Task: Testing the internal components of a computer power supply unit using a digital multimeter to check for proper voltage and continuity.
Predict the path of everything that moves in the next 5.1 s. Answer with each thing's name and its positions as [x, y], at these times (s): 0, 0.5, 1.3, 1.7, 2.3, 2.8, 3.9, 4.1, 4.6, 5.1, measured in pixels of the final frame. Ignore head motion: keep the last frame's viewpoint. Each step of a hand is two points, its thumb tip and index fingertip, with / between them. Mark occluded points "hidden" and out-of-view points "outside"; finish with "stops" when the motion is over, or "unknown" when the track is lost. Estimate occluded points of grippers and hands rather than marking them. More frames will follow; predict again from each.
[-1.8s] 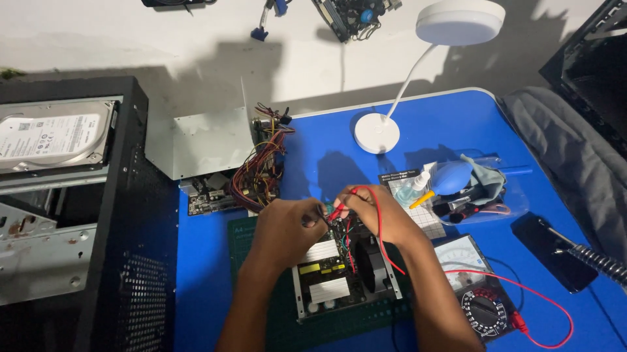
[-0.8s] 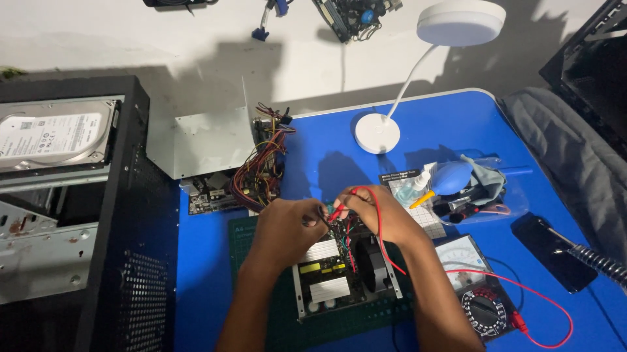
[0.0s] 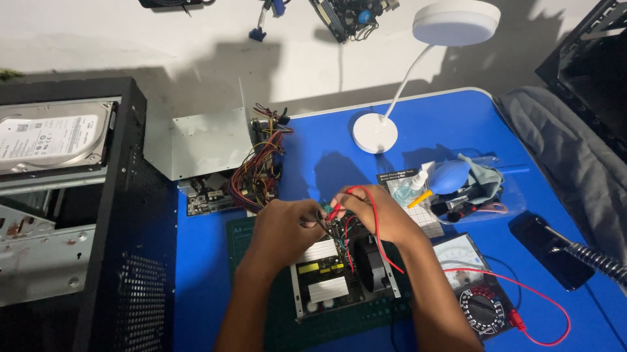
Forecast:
black multimeter probe: [318, 220] [316, 224] [320, 208] [323, 204] [324, 205] [323, 203] [322, 210] [321, 212] [317, 216] [317, 220]
left hand: [320, 229]/[324, 218] [324, 228]/[321, 222] [324, 217]/[321, 213] [323, 216]/[318, 214] [320, 215]/[320, 209] [322, 217]/[319, 212] [321, 218]/[327, 207] [322, 220]/[327, 209] [321, 220]/[329, 216] [320, 227]/[325, 225]
right hand: [339, 197]/[348, 218] [339, 197]/[355, 217] [334, 200]/[346, 218] [334, 207]/[341, 223] [334, 213]/[342, 227] [337, 205]/[344, 216] [343, 194]/[355, 214] stops

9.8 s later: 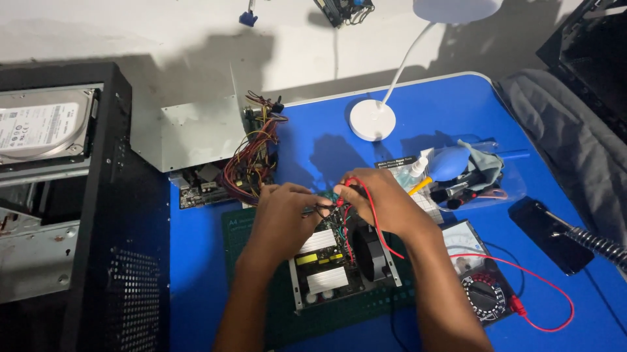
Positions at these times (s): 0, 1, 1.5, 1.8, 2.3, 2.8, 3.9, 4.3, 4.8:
right hand: [337, 186]/[348, 201] [332, 189]/[349, 206] [334, 187]/[346, 206] [333, 186]/[345, 205] [341, 179]/[357, 201] [346, 183]/[362, 207] [342, 188]/[351, 204] stops

